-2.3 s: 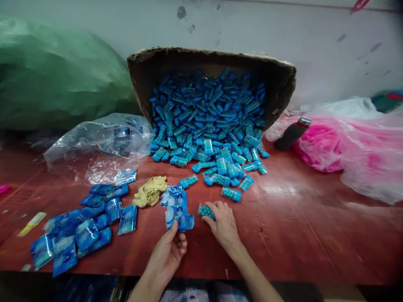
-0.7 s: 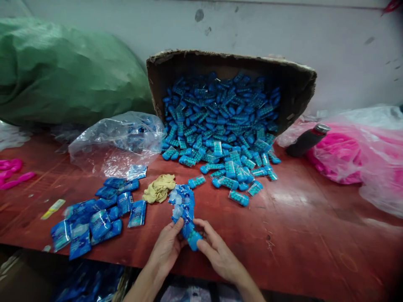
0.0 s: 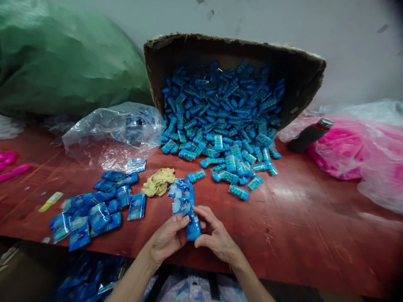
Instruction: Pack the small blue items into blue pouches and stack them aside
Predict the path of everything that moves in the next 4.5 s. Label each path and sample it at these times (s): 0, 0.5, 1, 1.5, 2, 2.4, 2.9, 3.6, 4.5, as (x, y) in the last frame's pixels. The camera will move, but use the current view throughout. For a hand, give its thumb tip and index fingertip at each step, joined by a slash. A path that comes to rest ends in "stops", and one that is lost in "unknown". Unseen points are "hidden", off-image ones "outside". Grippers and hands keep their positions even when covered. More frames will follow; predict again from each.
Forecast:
blue printed pouch: (192, 225) (189, 217) hidden hidden hidden hidden hidden hidden hidden
small blue dotted item: (194, 232) (193, 221) hidden hidden hidden hidden hidden hidden hidden
small blue dotted item: (239, 192) (239, 192) (240, 190) (234, 203) (223, 220) (218, 226) (220, 220) (227, 210) (227, 210)
filled blue pouch: (137, 206) (137, 206) (137, 206) (137, 206) (137, 206) (137, 206) (137, 206) (135, 205) (116, 209)
left hand: (193, 218)/(198, 217) (189, 215)/(193, 216) (171, 211)/(174, 207) (228, 199)/(226, 197) (218, 211)/(219, 223) (212, 216)/(215, 224) (210, 211)/(210, 210) (145, 214)/(148, 204) (143, 216)/(144, 206)
right hand: (192, 242)/(193, 209) (195, 227)/(191, 211) (242, 193)/(247, 184) (231, 207)/(230, 200) (230, 206)/(222, 216) (223, 204)/(213, 215) (222, 209)/(218, 215) (175, 210)/(171, 207) (161, 189)/(164, 181)

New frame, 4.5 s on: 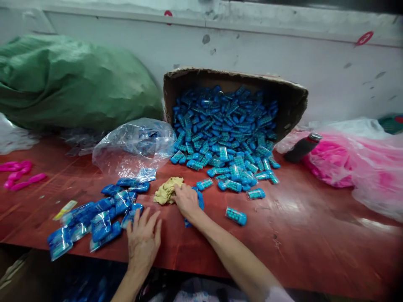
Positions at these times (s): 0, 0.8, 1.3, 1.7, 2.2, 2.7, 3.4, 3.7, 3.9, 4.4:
small blue dotted item: (236, 216) (236, 216) (236, 216) (236, 216) (236, 216) (236, 216) (228, 219) (234, 219) (234, 219) (228, 219)
blue printed pouch: hidden (197, 213) (198, 222) (186, 224) (199, 223) (199, 225) (199, 229) (201, 230) (200, 230) (198, 228)
left hand: (158, 222)/(158, 213) (191, 224)/(186, 218) (198, 217)/(197, 223) (190, 221)/(186, 226) (203, 218)/(201, 224) (205, 221)/(202, 229) (202, 222)/(200, 233) (206, 226)/(204, 231) (204, 228)/(202, 235) (198, 224)/(197, 234)
right hand: (174, 196)/(176, 188) (203, 221)/(200, 217) (205, 215)/(205, 226) (207, 211)/(206, 205) (207, 218)/(210, 227) (209, 220)/(210, 235) (221, 222)/(221, 206) (208, 224)/(206, 213) (212, 224)/(207, 216) (225, 227)/(222, 214)

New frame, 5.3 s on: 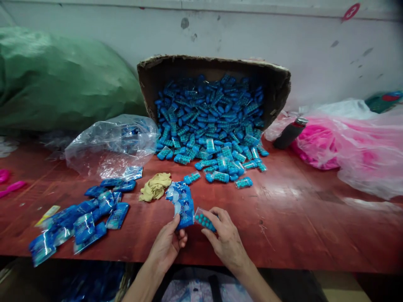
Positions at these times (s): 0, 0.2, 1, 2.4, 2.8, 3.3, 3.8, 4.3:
small blue dotted item: (205, 221) (205, 221) (202, 223) (197, 226) (196, 221) (202, 221) (195, 233) hidden
blue printed pouch: (185, 218) (184, 218) (185, 219) (185, 222) (187, 218) (201, 223) (197, 234) hidden
left hand: (182, 216)/(181, 224) (180, 215)/(180, 223) (181, 214)/(182, 223) (188, 217)/(189, 218) (190, 215)/(191, 219) (198, 216)/(204, 222) (201, 226)/(204, 232) (199, 221)/(198, 238)
right hand: (208, 228)/(201, 212) (208, 228)/(201, 212) (207, 231)/(199, 215) (197, 233)/(193, 219) (232, 215)/(219, 207) (220, 203)/(207, 217) (190, 207)/(188, 224) (194, 213)/(203, 236)

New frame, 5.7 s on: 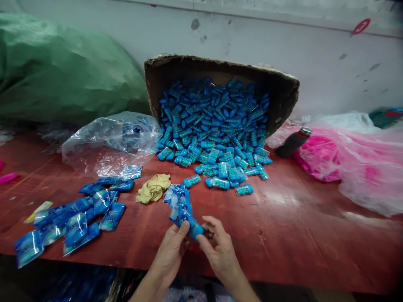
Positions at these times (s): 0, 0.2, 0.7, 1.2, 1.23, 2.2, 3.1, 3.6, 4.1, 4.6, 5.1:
small blue dotted item: (196, 231) (195, 234) (196, 239) (196, 230) (196, 230) (187, 227) hidden hidden hidden hidden hidden
blue printed pouch: (185, 221) (185, 226) (188, 230) (188, 225) (188, 225) (181, 225) (109, 230) stops
blue printed pouch: hidden hidden hidden hidden hidden hidden (179, 211) (178, 216) (184, 215) (178, 219) (180, 223)
small blue dotted item: (192, 181) (192, 181) (192, 181) (192, 181) (192, 181) (192, 181) (192, 181) (192, 181) (192, 181) (192, 181) (213, 197)
left hand: (191, 221)/(195, 224) (191, 225)/(193, 229) (198, 240)/(203, 234) (200, 230)/(205, 233) (200, 230)/(205, 233) (187, 227)/(199, 233) (171, 222)/(172, 220) (183, 217)/(182, 220) (189, 212)/(188, 218) (183, 216)/(182, 222) (184, 219)/(180, 228)
right hand: (199, 235)/(201, 219) (196, 242)/(198, 220) (197, 254)/(196, 217) (198, 239)/(193, 224) (198, 238)/(192, 224) (196, 231)/(188, 216) (188, 209)/(188, 210) (186, 218)/(185, 213) (192, 212)/(190, 220) (187, 200)/(189, 201) (203, 204)/(202, 201)

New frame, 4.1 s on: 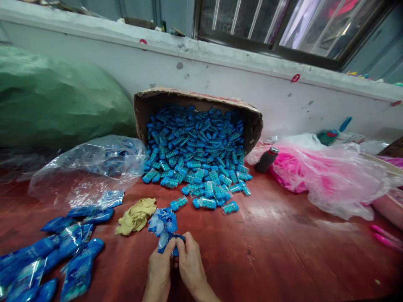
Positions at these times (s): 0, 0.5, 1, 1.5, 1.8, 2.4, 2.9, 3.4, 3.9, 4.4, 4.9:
blue printed pouch: (171, 244) (164, 249) (167, 254) (173, 259) (172, 262) (170, 252) (170, 255) (170, 255) (174, 256) (176, 263) (177, 261)
small blue dotted item: (179, 203) (179, 203) (200, 220) (202, 225) (202, 225) (193, 249) (189, 259) (188, 261) (183, 257) (179, 272) (181, 266)
left hand: (176, 239)/(175, 247) (169, 245)/(169, 253) (170, 249)/(167, 261) (173, 256)/(172, 263) (173, 254)/(171, 263) (164, 253)/(165, 257) (164, 253)/(163, 259) (169, 250)/(170, 254) (173, 251)/(173, 255) (176, 259)/(181, 256) (177, 259)/(182, 258)
right hand: (179, 239)/(178, 250) (174, 226)/(176, 227) (190, 229)/(190, 225) (179, 252)/(179, 239) (183, 246)/(182, 232) (190, 257)/(186, 239) (186, 269)/(181, 249) (182, 271)/(180, 249) (183, 268)/(182, 251) (180, 295)/(179, 242) (182, 271)/(178, 245)

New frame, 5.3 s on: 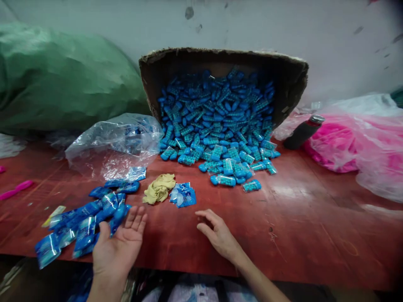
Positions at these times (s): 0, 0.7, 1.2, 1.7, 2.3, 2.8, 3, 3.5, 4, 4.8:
blue printed pouch: (185, 196) (186, 196) (187, 196) (181, 209) (185, 215) (194, 213) (190, 215) (188, 218) (186, 217) (182, 220)
small blue dotted item: (227, 180) (227, 180) (227, 180) (227, 180) (227, 180) (227, 180) (224, 181) (214, 196) (208, 214) (201, 224)
small blue dotted item: hidden hidden hidden hidden hidden (215, 180) (216, 180) (206, 188) stops
left hand: (114, 222)/(133, 208) (161, 204)/(157, 194) (175, 217)/(173, 208) (185, 212)/(184, 215) (188, 210)/(187, 215) (195, 212)/(196, 217) (192, 214)/(189, 221) (185, 216)/(185, 221) (183, 216)/(183, 223) (180, 216)/(181, 223)
right hand: (200, 225)/(194, 216) (171, 197)/(169, 191) (192, 200)/(191, 198) (190, 211)/(187, 207) (188, 208)/(189, 213) (198, 206)/(199, 217) (219, 190)/(218, 186) (215, 200)/(215, 193) (211, 212)/(211, 209) (207, 227)/(204, 220)

